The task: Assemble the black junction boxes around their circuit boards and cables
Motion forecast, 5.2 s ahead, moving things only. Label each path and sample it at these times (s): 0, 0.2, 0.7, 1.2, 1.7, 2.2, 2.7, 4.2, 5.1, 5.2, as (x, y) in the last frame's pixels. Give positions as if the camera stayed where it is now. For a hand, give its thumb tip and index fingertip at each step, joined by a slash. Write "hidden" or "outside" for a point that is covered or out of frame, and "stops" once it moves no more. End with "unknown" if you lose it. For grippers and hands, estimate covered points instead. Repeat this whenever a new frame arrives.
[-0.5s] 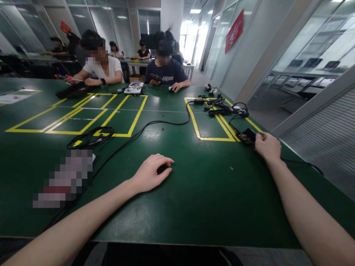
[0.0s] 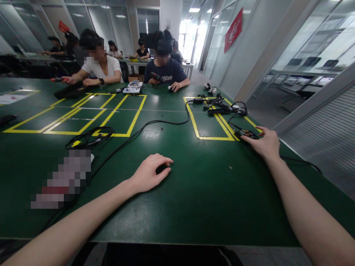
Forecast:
green circuit board with black cables: (250, 134) (240, 136) (216, 141) (181, 177) (181, 171) (180, 170) (177, 163) (178, 167) stops
black junction box base: hidden hidden (210, 145) (182, 189) (182, 184) (182, 184) (182, 184) (182, 184) (180, 171) (180, 171)
left hand: (169, 169)/(173, 165) (169, 169)/(173, 165) (169, 169)/(174, 165) (178, 185)/(182, 171) (175, 180)/(179, 163) (170, 169)/(171, 168) (167, 162)/(170, 159) (167, 167)/(169, 168) (169, 167)/(172, 166) (169, 166)/(172, 166)

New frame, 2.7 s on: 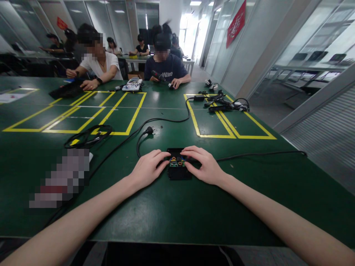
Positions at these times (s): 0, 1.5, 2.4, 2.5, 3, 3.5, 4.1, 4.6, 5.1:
left hand: (167, 161)/(170, 158) (166, 166)/(168, 167) (168, 165)/(171, 165) (169, 165)/(172, 164) (168, 165)/(171, 165) (167, 166)/(170, 167) (166, 166)/(168, 169) (170, 172)/(172, 157) (170, 172)/(173, 160)
right hand: (185, 162)/(180, 156) (195, 167)/(193, 169) (190, 169)/(189, 165) (190, 169)/(189, 166) (190, 170)/(191, 170) (190, 167)/(190, 170) (188, 163)/(185, 161) (187, 159)/(182, 160) (187, 159)/(180, 151)

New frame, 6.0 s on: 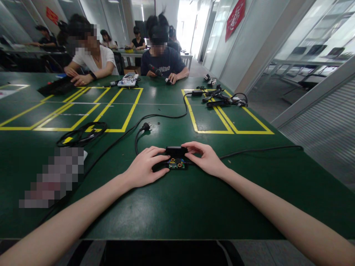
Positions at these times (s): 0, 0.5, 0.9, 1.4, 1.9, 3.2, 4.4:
black junction box lid: (176, 151) (177, 154) (177, 156) (177, 161) (176, 158) (177, 165) (174, 167)
left hand: (167, 169)/(171, 159) (167, 168)/(169, 162) (169, 169)/(167, 166) (170, 175)/(171, 158) (170, 166)/(172, 156) (173, 171)/(175, 161) (176, 175)/(174, 163)
right hand: (185, 155)/(179, 148) (187, 149)/(180, 148) (187, 148)/(180, 148) (187, 149)/(179, 150) (182, 164)/(178, 158) (176, 172)/(175, 164) (180, 172)/(174, 164)

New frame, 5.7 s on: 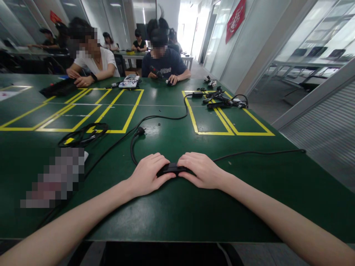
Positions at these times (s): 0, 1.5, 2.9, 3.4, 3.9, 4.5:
green circuit board with black cables: hidden hidden hidden hidden (234, 130) (175, 173)
black junction box lid: (172, 167) (246, 123) hidden hidden hidden hidden
black junction box base: (172, 172) (245, 127) hidden hidden (226, 131) (174, 186)
left hand: (175, 174)/(168, 169) (167, 169)/(174, 161) (167, 172)/(172, 166) (167, 173)/(172, 167) (168, 174)/(173, 169) (172, 183)/(176, 167)
right hand: (178, 174)/(176, 169) (241, 124)/(243, 119) unknown

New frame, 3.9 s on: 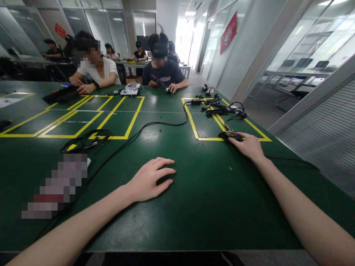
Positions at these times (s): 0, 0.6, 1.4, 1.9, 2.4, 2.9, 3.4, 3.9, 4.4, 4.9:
green circuit board with black cables: (234, 136) (178, 180) (176, 173) (175, 173) (175, 168) (175, 166) (176, 166) (177, 173) stops
black junction box base: (226, 137) (178, 192) (177, 179) stops
left hand: (171, 180)/(175, 175) (175, 190)/(178, 173) (174, 187)/(173, 164) (166, 170)/(170, 164) (167, 167)/(171, 163) (164, 166)/(165, 165) (165, 165)/(167, 166) (164, 172)/(166, 173) (164, 174)/(165, 176) (164, 175)/(167, 173)
right hand: (228, 138)/(231, 136) (181, 188)/(174, 177) (182, 175)/(178, 170) (182, 184)/(183, 181) (181, 173)/(184, 175) (181, 170)/(186, 172) (189, 168)/(182, 161) (187, 173)/(179, 168) (186, 176)/(177, 171) (190, 176)/(186, 174)

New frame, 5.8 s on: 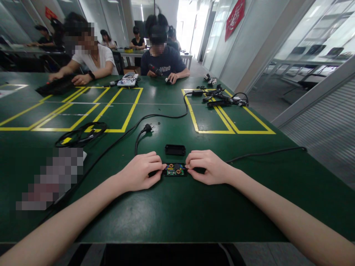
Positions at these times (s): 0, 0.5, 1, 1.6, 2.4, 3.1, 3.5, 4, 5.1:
black junction box lid: (175, 149) (176, 152) (175, 156) (175, 165) (177, 169) (177, 171) (175, 173) (172, 170) (183, 159)
black junction box base: (175, 174) (175, 174) (175, 175) (176, 177) (176, 175) (176, 177) (174, 179) (173, 176) (182, 164)
left hand: (162, 170)/(164, 176) (169, 179)/(172, 147) (168, 178)/(173, 149) (168, 178)/(170, 164) (169, 175)/(171, 167) (176, 179)/(171, 172) (176, 181)/(172, 169) (178, 175)/(165, 180) (172, 170)/(175, 154)
right hand: (188, 171)/(190, 176) (183, 157)/(183, 151) (182, 161)/(180, 155) (185, 162)/(181, 160) (181, 171)/(174, 165) (177, 179)/(177, 170) (177, 179)/(177, 170) (183, 179)/(172, 170) (186, 165)/(176, 153)

